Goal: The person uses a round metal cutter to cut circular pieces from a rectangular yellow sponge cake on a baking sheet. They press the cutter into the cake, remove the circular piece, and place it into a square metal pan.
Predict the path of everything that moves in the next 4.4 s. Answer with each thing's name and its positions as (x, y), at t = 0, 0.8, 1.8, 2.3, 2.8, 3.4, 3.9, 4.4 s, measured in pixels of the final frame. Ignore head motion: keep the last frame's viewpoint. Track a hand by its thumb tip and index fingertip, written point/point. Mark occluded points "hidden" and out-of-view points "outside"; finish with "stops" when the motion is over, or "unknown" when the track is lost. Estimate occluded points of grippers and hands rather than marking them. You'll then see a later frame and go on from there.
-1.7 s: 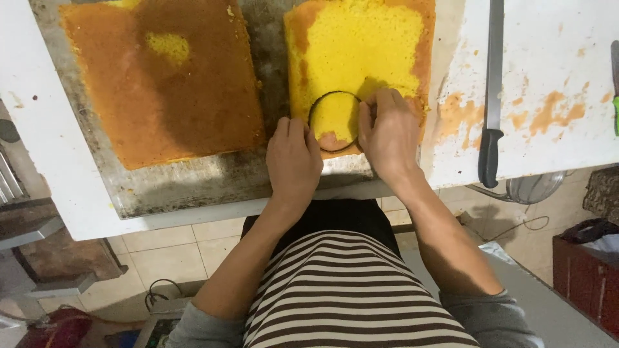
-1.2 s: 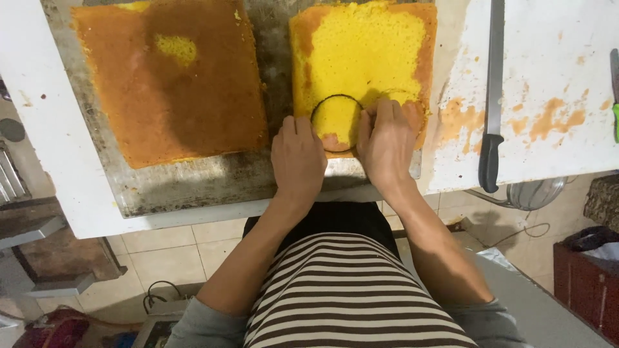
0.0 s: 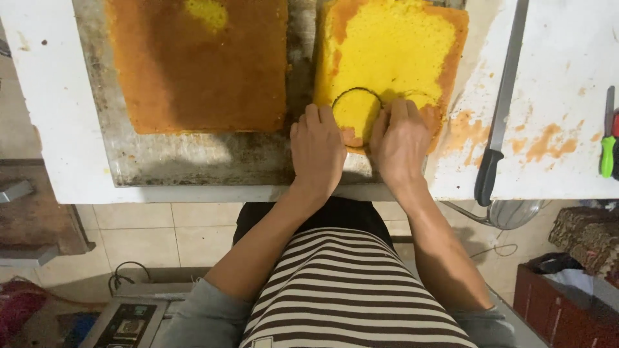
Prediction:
round metal ring cutter: (357, 117) (355, 116) (359, 117) (433, 123) (427, 122) (425, 124) (419, 123) (415, 121)
left hand: (337, 128)/(327, 121) (340, 129)/(325, 121) (341, 126)/(330, 123) (402, 125)/(394, 131) (401, 124)/(397, 133) (397, 124)/(398, 130) (396, 124)/(393, 131) (409, 159)/(402, 131)
right hand: (384, 114)/(385, 117) (379, 111)/(384, 114) (390, 115)/(393, 119) (467, 122)/(471, 130) (464, 124)/(462, 124) (458, 125)/(456, 127) (449, 123)/(450, 128) (442, 122)/(450, 110)

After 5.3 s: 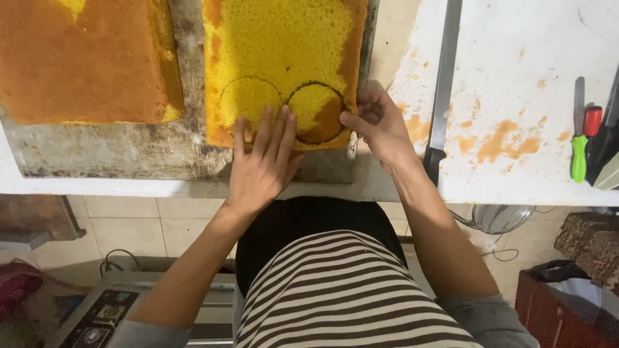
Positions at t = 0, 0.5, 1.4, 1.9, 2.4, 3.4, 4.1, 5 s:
left hand: (303, 151)/(295, 116) (300, 160)/(300, 134) (245, 146)/(194, 112) (227, 138)/(200, 118) (224, 136)/(203, 113) (289, 153)/(298, 141) (276, 150)/(294, 150) (278, 155)/(303, 139)
right hand: (337, 114)/(353, 98) (338, 136)/(356, 121) (311, 150)/(348, 119) (311, 146)/(341, 128) (303, 155)/(332, 134) (302, 176)/(323, 161) (308, 180)/(315, 158) (333, 144)/(335, 147)

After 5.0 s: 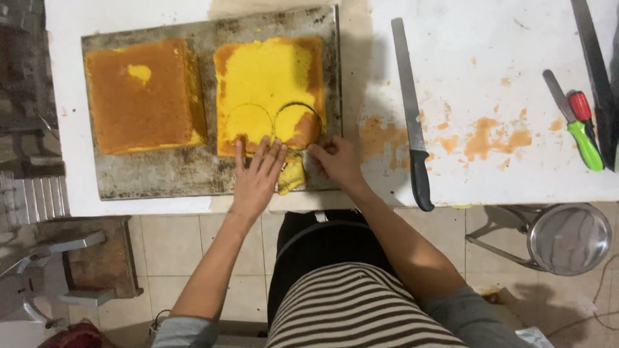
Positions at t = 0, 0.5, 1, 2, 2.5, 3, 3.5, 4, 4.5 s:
round metal ring cutter: (297, 126) (297, 126) (296, 124) (297, 123) (298, 124) (301, 133) (310, 142) (321, 153) (319, 163)
round sponge cake piece: (297, 127) (297, 127) (298, 124) (298, 123) (300, 124) (304, 137) (312, 145) (319, 163) (317, 175)
left hand: (271, 165)/(286, 146) (269, 156)/(268, 131) (280, 112)/(283, 110) (266, 104)/(280, 113) (274, 103)/(281, 108) (279, 117)/(287, 121) (295, 126)/(297, 126) (323, 154)/(317, 135) (327, 173)/(323, 129)
right hand: (309, 145)/(315, 152) (316, 142)/(321, 139) (312, 147)/(319, 133) (312, 140)/(311, 152) (314, 143)/(316, 157) (319, 155)/(317, 166) (322, 156)/(330, 150) (327, 165)/(339, 150) (324, 185)/(335, 152)

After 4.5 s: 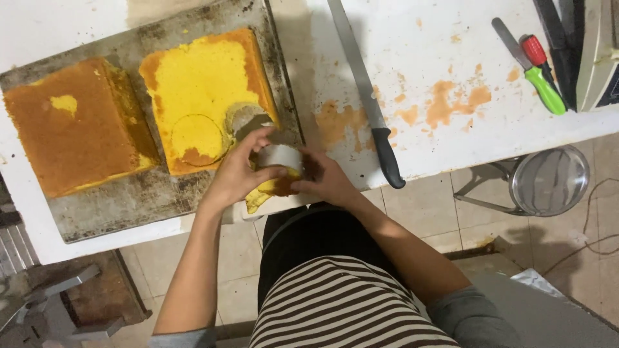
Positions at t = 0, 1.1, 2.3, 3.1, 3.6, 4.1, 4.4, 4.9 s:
round metal ring cutter: (280, 165) (293, 149) (312, 138) (330, 138) (354, 136) (334, 151) (333, 157) (334, 158)
round sponge cake piece: (280, 178) (300, 144) (319, 130) (336, 133) (344, 135) (344, 145) (342, 153) (342, 156)
left hand: (286, 177)/(273, 131) (234, 125)/(279, 113) (274, 117)/(311, 103) (291, 115)/(319, 109) (314, 116)/(339, 91) (305, 118)/(333, 107) (304, 122)/(330, 108) (309, 126)/(333, 122)
right hand: (288, 188)/(295, 150) (288, 183)/(309, 100) (293, 174)/(304, 135) (335, 163)/(340, 163) (369, 162)/(377, 162) (324, 185)/(330, 174) (355, 128)/(347, 124) (353, 134)/(350, 135)

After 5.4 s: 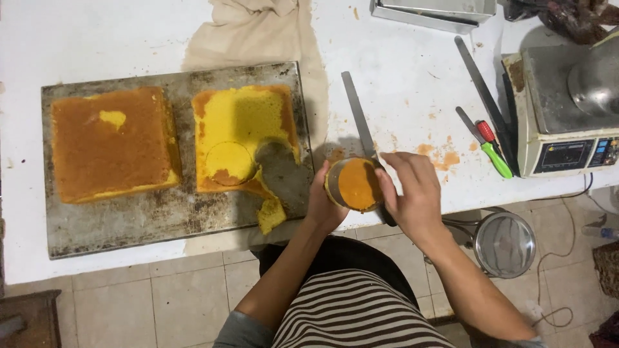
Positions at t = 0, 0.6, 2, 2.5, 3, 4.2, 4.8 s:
round metal ring cutter: (353, 184) (350, 187) (365, 176) (420, 151) (413, 157) stops
round sponge cake piece: (357, 184) (355, 188) (353, 177) (339, 176) (358, 168) (325, 94) (191, 71)
left hand: (329, 158)/(352, 160) (326, 158)/(357, 165) (325, 153)/(347, 154) (302, 153)/(334, 153) (344, 165)/(349, 130) (349, 148)/(274, 56) (210, 147)/(76, 61)
right hand: (380, 167)/(380, 157) (372, 215)/(373, 214) (350, 196)/(358, 203) (408, 160)/(410, 165) (383, 172)/(365, 150) (381, 80)/(315, 73) (238, 35)/(172, 35)

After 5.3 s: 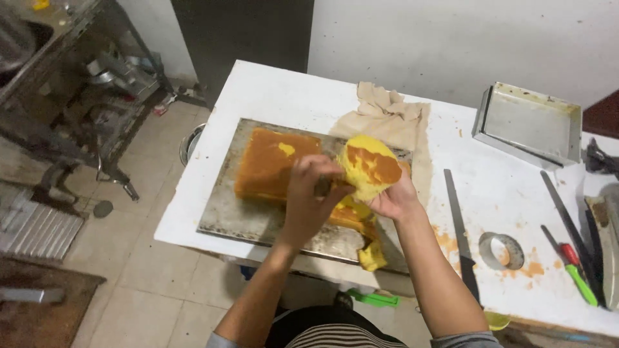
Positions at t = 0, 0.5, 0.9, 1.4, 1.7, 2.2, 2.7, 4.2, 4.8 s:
round sponge cake piece: (369, 167) (340, 196) (339, 205) (301, 228) (299, 234) stops
small yellow cake crumb: hidden hidden (301, 203) (272, 218) (259, 226) stops
left hand: (357, 187)/(345, 171) (312, 198)/(302, 183) (286, 199)/(285, 188) (281, 254)/(272, 201) (289, 247)/(277, 204) (287, 259)/(278, 209) (297, 252)/(282, 207) outside (372, 291)/(355, 273)
right hand: (377, 152)/(351, 156) (347, 179)/(325, 174) (345, 191)/(318, 188) (328, 222)/(304, 217) (329, 233)/(311, 229) (331, 238)/(329, 233) (340, 264)/(333, 256) outside outside/(435, 337)

